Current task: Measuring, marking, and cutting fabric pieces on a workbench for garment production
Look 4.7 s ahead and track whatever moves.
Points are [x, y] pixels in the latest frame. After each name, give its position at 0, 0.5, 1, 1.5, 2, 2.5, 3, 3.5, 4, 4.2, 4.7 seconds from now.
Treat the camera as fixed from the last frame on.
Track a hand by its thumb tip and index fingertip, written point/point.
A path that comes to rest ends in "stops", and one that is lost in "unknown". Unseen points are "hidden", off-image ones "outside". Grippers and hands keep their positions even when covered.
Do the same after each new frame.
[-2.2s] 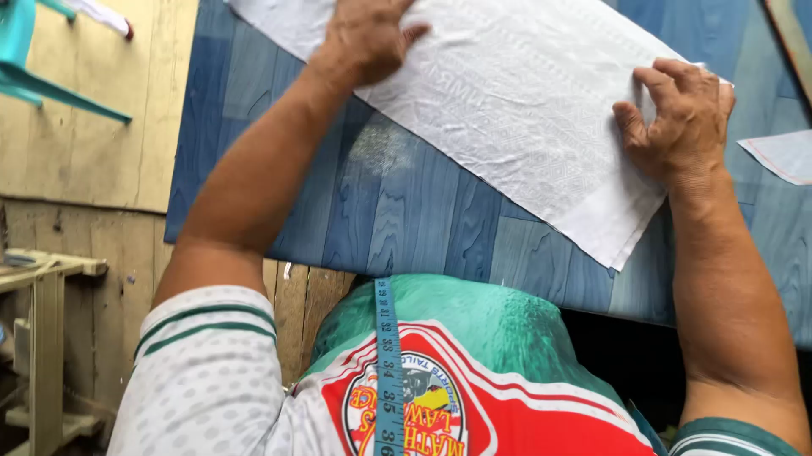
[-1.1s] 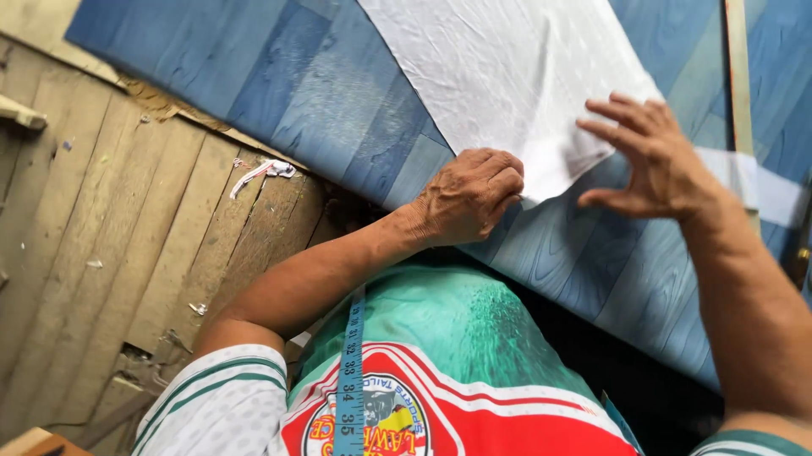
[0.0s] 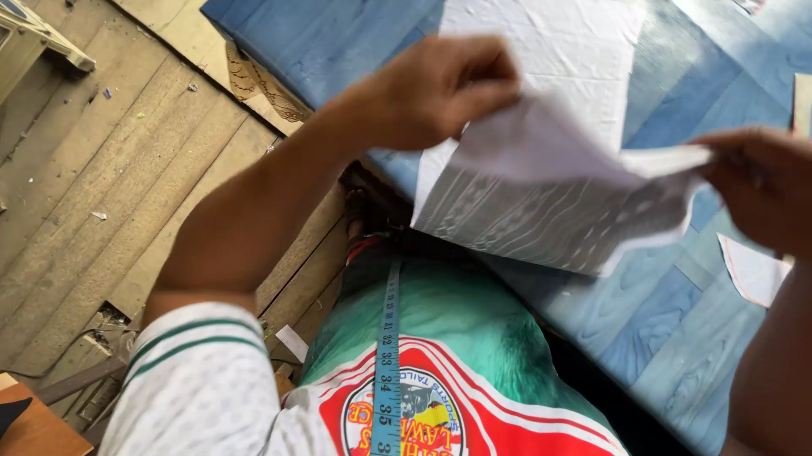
white patterned fabric piece: [539, 171] [534, 116] [539, 129] [538, 132] [496, 60] [543, 103] [532, 106] [544, 130] [539, 117] [533, 116] [533, 97]
left hand: [511, 99]/[507, 102] outside/[489, 0] outside outside/[480, 2] outside [493, 102]/[484, 114] outside outside outside stops
right hand: [697, 160]/[691, 147] [635, 65]/[632, 53] [667, 77]/[659, 69] [650, 78]/[649, 66] unknown

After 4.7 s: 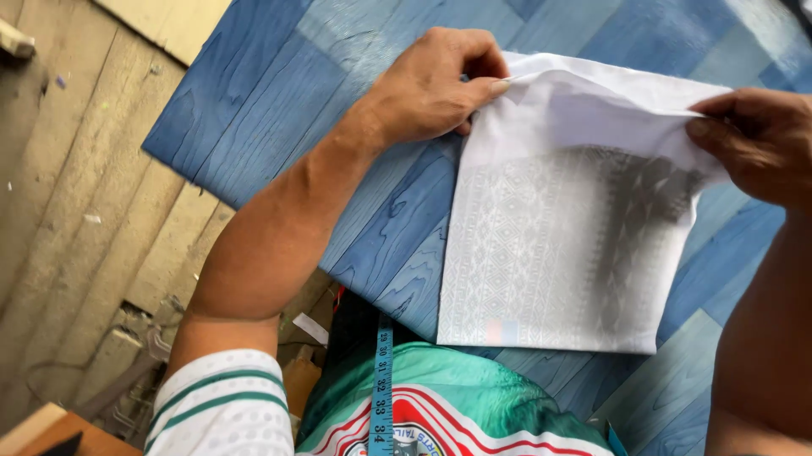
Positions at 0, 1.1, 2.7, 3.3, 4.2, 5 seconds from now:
white patterned fabric piece: [571, 215] [594, 231] hidden [593, 212] stops
metal L-square ruler: hidden outside outside outside outside [772, 251]
small white fabric scrap with orange markings: [780, 365] [780, 365] [780, 365] [780, 365] [733, 368] [754, 373]
left hand: [504, 83]/[503, 90] [587, 211]/[589, 188] unknown
right hand: [688, 120]/[692, 112] [721, 142]/[750, 111] [604, 366]/[624, 350] outside [810, 432]/outside outside

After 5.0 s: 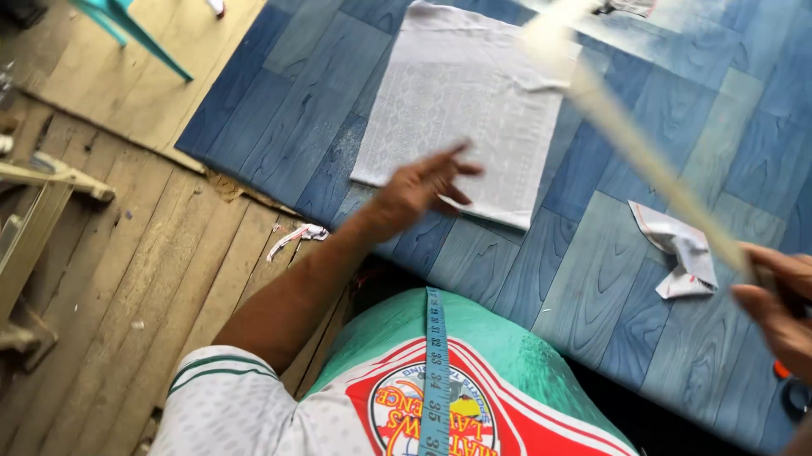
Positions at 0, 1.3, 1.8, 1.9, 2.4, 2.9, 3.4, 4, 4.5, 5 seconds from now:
metal L-square ruler: [622, 133] [488, 209] [484, 216] [485, 216] [486, 216] [496, 219] [489, 221] [489, 220] [496, 194] [558, 197]
orange tailor's chalk: [780, 370] hidden hidden hidden [646, 331] [546, 225] [508, 191] stops
left hand: [448, 176]/[465, 151] [342, 131]/[349, 99] [364, 141]/[370, 119] [369, 143]/[371, 120] [375, 142]/[379, 121] [378, 144]/[382, 119] [378, 146]/[382, 122] [380, 144]/[385, 121] [391, 100]/[400, 70] [528, 197]/[565, 154]

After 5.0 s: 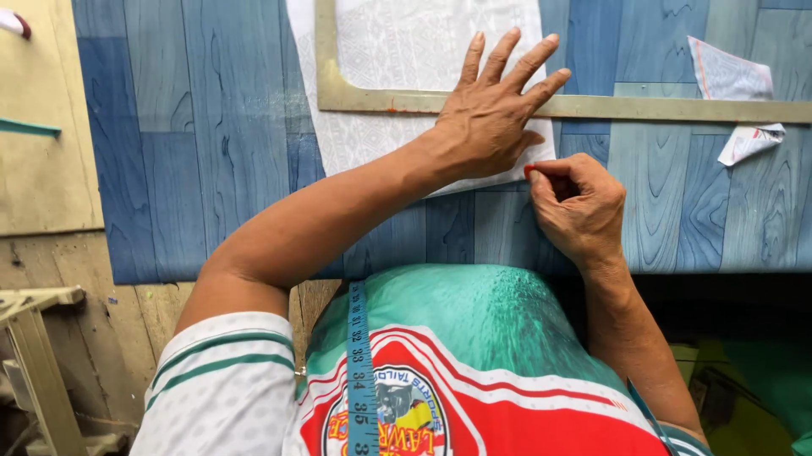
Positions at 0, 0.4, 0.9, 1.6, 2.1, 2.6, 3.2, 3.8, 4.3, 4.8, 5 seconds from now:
metal L-square ruler: [558, 106] [568, 106] [524, 110] [531, 132] [506, 147] [513, 157] [618, 164] [575, 55] [586, 65] [577, 60] [566, 57]
orange tailor's chalk: [529, 171] [522, 174] [646, 197] [592, 205] [590, 207] [534, 279] [519, 197] [563, 213] [561, 211] [566, 205] [561, 182]
left hand: [538, 139]/[566, 70] [529, 153]/[560, 66] [469, 103]/[459, 97] [471, 115]/[502, 90] [472, 116]/[476, 114] [606, 61]/[612, 26] [452, 297]/[479, 250] [461, 187]/[464, 179] [477, 201]/[492, 187] [473, 200]/[485, 186] [481, 198]/[484, 178]
right hand: [537, 169]/[533, 169] [527, 175]/[526, 176] [652, 196]/[649, 188] [594, 207]/[592, 203] [595, 209]/[590, 204] [541, 280]/[536, 281] [525, 194]/[521, 191] [562, 208]/[561, 207] [564, 205]/[562, 206] [570, 200]/[570, 203] [565, 185]/[568, 175]

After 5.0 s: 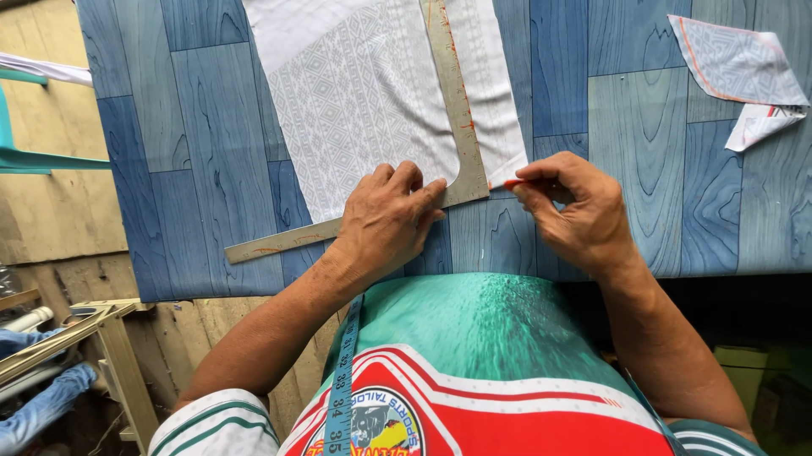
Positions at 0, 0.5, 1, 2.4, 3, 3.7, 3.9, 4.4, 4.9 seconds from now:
metal L-square ruler: [449, 70] [416, 61] [392, 34] outside [777, 35] [777, 35] [777, 35] [603, 131] [266, 317]
orange tailor's chalk: [513, 184] [485, 182] [474, 134] outside [722, 175] [671, 144] hidden hidden hidden
left hand: [439, 204]/[440, 185] [464, 203]/[465, 119] [465, 201]/[460, 116] outside [454, 199]/[461, 182] [416, 243]/[431, 222] [457, 278]/[478, 267] [447, 294]/[456, 284] [311, 291]/[287, 214]
right hand: [518, 187]/[519, 176] [488, 178]/[493, 176] [477, 126]/[478, 124] [802, 183]/outside [725, 180]/[739, 168] [684, 157]/[689, 130] outside unknown

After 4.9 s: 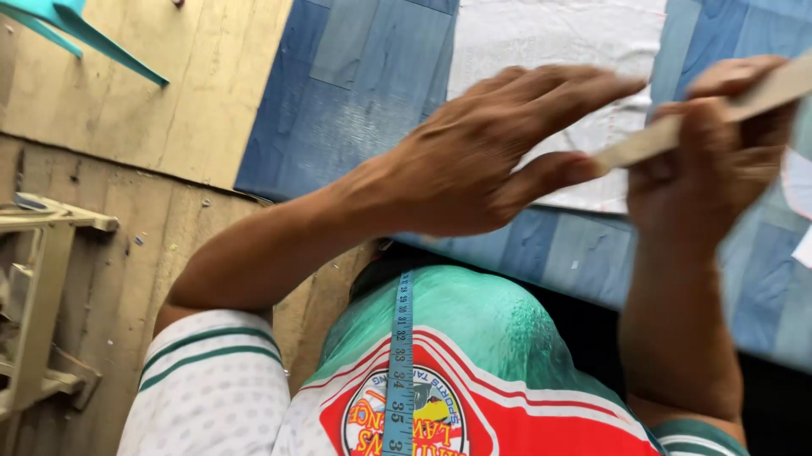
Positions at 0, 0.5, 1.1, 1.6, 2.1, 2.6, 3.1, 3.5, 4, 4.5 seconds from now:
metal L-square ruler: [749, 101] [491, 25] [426, 48] [438, 63] [431, 61] [430, 61] [431, 65] [426, 46] [413, 20] [423, 43]
orange tailor's chalk: hidden hidden hidden hidden [531, 211] [498, 188] [475, 174] [439, 155] [441, 159] [462, 93]
left hand: [584, 169]/[631, 91] [398, 180]/[425, 156] [392, 185]/[410, 166] [388, 188]/[410, 164] [389, 184]/[407, 161] [388, 182]/[404, 160] [390, 180]/[406, 160] [391, 176]/[407, 157] [426, 115]/[439, 69] [445, 119]/[456, 61]
right hand: [719, 99]/[763, 75] [482, 175]/[473, 154] [480, 199]/[472, 190] [488, 222]/[479, 208] [537, 218]/[543, 187] [499, 188]/[498, 183] [479, 175]/[474, 173] [442, 155]/[439, 151] [448, 164]/[437, 152] [467, 96]/[463, 86]

